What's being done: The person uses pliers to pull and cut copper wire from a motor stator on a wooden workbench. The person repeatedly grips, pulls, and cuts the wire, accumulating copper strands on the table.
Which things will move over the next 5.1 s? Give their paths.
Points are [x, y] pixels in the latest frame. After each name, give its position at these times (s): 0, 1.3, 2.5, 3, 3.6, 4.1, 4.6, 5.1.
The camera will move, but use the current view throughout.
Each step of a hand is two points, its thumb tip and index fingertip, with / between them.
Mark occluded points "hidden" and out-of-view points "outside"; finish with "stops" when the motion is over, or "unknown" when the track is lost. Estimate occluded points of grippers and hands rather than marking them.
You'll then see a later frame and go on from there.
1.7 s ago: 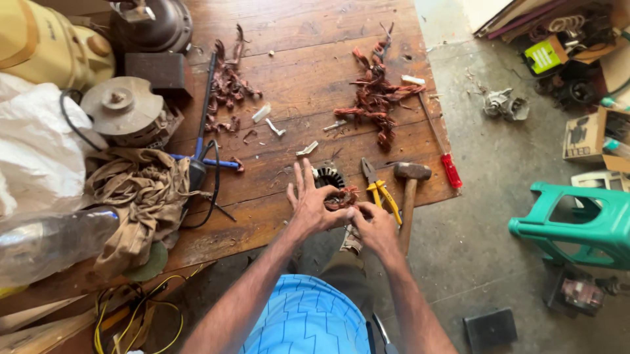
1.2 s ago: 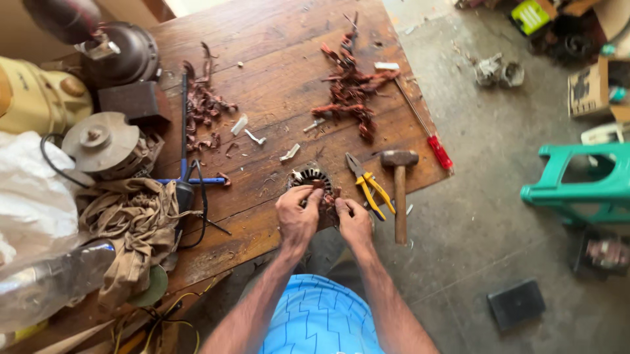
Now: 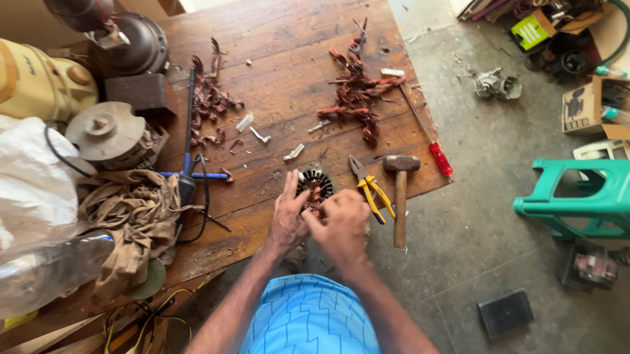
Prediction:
yellow-handled pliers: [367, 185] [367, 185] [369, 187] [384, 222] [362, 230] [361, 231] [356, 244] [356, 243]
slotted motor stator: [314, 189] [304, 209] [312, 198] [312, 198] [317, 194] [325, 191] stops
bundle of copper wire: [314, 202] [301, 222] [303, 213] [324, 202] [307, 199] [314, 200] [311, 202] [314, 195]
left hand: [321, 213]/[315, 190] [304, 210]/[293, 177] [326, 223]/[333, 229] [347, 217]/[339, 220] [315, 194]/[291, 184] [324, 193]/[294, 181] [318, 196]/[295, 183] [321, 191]/[308, 169]
right hand: [308, 214]/[322, 204] [315, 248]/[318, 232] [371, 206]/[380, 202] [390, 241]/[385, 228] [372, 250]/[363, 225] [366, 251]/[370, 231] [361, 261]/[346, 261] [350, 257]/[348, 257]

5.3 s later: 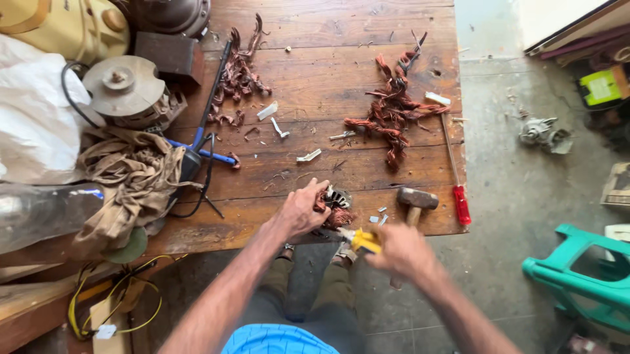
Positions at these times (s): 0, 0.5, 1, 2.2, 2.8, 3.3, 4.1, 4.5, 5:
yellow-handled pliers: [363, 240] [355, 261] [365, 292] [337, 265] [316, 270] [343, 256] [337, 263] [330, 263] [331, 251]
bundle of copper wire: [324, 206] [329, 207] [325, 210] [323, 206] [303, 206] [318, 210] [337, 205] [329, 205] [331, 203]
left hand: [328, 211]/[324, 179] [335, 205]/[325, 177] [316, 248]/[304, 239] [328, 195]/[327, 184] [313, 197]/[318, 184] [320, 188]/[322, 178] [321, 185]/[317, 166] stops
right hand: [371, 256]/[376, 234] [357, 295]/[356, 268] [361, 325]/[369, 297] [331, 281]/[341, 273] [311, 302]/[295, 288] [338, 279]/[350, 263] [345, 289]/[330, 277] [334, 286]/[321, 280] [349, 270]/[320, 246]

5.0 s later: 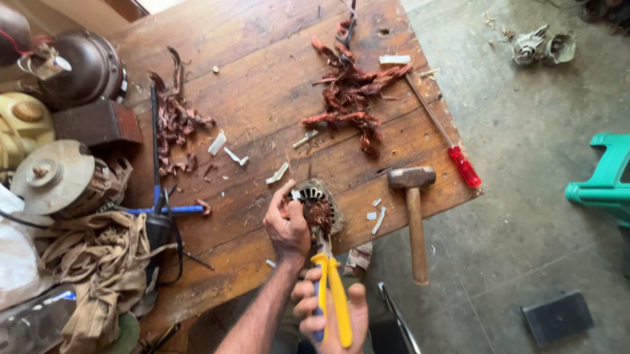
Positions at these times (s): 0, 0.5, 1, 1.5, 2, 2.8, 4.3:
yellow-handled pliers: [327, 273] [351, 266] [331, 274] [358, 259] [367, 243] [363, 244] [345, 275]
slotted motor stator: [315, 207] [322, 200] [319, 207] [333, 207] [330, 206] [324, 210] [317, 219]
bundle of copper wire: [317, 214] [313, 212] [310, 217] [308, 223] [305, 210] [304, 204] [309, 221]
left hand: [293, 201]/[291, 183] [294, 195]/[299, 180] [328, 188]/[313, 160] [360, 195]/[352, 182] [367, 190]/[342, 185] [324, 144]/[320, 168] [330, 152]/[318, 173]
right hand: [357, 285]/[317, 269] [344, 278]/[342, 286] [345, 271]/[317, 277] [361, 260]/[350, 278] [368, 242]/[362, 264] [364, 252]/[359, 263] [337, 284]/[338, 301]

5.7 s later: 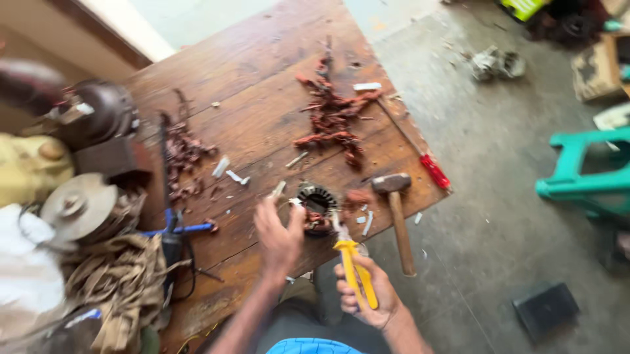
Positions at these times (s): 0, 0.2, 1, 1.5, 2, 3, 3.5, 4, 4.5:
yellow-handled pliers: [348, 256] [348, 254] [388, 238] [369, 238] [370, 233] [371, 234] [373, 236] [374, 249] [368, 238]
left hand: [296, 204]/[281, 194] [306, 227]/[278, 214] [341, 226]/[302, 193] [341, 228]/[307, 198] [344, 229]/[310, 199] [340, 235]/[303, 200] [303, 184]/[302, 195] [301, 184]/[294, 192] [302, 179]/[297, 190]
right hand: [354, 257]/[340, 274] [355, 260]/[340, 269] [401, 273]/[391, 247] [382, 273]/[375, 241] [375, 255]/[373, 234] [376, 250]/[377, 252] [391, 260]/[392, 259] [405, 272]/[393, 271] [383, 261]/[386, 244]

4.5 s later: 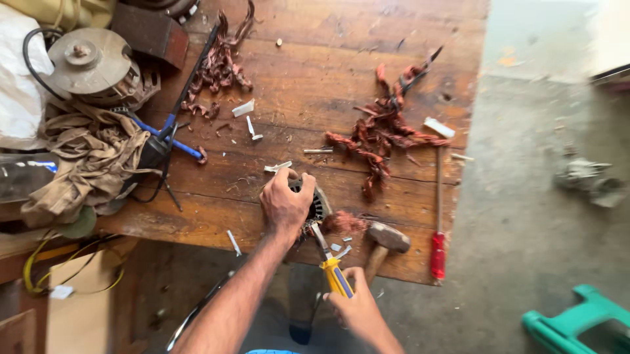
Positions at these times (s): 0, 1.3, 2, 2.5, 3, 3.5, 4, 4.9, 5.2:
yellow-handled pliers: [331, 265] [358, 312] [379, 303] [375, 314] [302, 303] [290, 264] [294, 264] [289, 284] [277, 283]
slotted motor stator: [309, 204] [302, 198] [295, 201] [275, 227] [265, 227] [265, 227] [265, 227] [295, 237] [290, 240]
bundle of copper wire: hidden [324, 209] [304, 194] [236, 215] [252, 242] [260, 234] [274, 228] [264, 278] [251, 277]
left hand: [307, 174]/[296, 179] [309, 214]/[318, 189] [330, 211]/[320, 194] [250, 215]/[246, 199] [250, 280]/[258, 270] [243, 293]/[255, 279] [245, 292]/[263, 271] [305, 208]/[297, 212] [297, 205]/[287, 214]
right hand: [327, 295]/[342, 281] [349, 332]/[354, 329] [368, 323]/[372, 316] [362, 333]/[365, 326] [305, 327]/[303, 312] [312, 285]/[303, 276] [302, 285]/[305, 271] [284, 301]/[305, 288] [273, 303]/[295, 293]

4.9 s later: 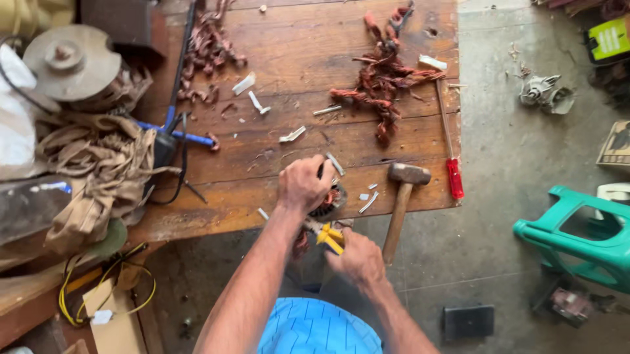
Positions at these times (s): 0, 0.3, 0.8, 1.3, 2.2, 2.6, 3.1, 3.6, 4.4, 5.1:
yellow-handled pliers: [330, 237] [319, 239] [320, 240] [308, 249] [345, 239] [372, 163] [379, 178] stops
bundle of copper wire: [302, 241] [291, 242] [294, 238] [280, 242] [300, 232] [293, 244] [365, 281] [317, 233] [358, 250] [336, 232]
left hand: [330, 162]/[321, 169] [323, 160]/[313, 173] [317, 165]/[307, 175] [320, 160]/[312, 165] [308, 243]/[302, 236] [310, 256]/[299, 271] [371, 317]/[357, 321] [331, 243]/[316, 247] [344, 250]/[333, 252] [342, 253]/[333, 246]
right hand: [327, 254]/[342, 239] [318, 259]/[335, 245] [317, 253]/[334, 241] [296, 239]/[313, 227] [352, 265]/[350, 249] [364, 184]/[375, 153] [378, 285]/[361, 260] [366, 246]/[361, 209] [364, 266]/[369, 264] [347, 237]/[357, 224]

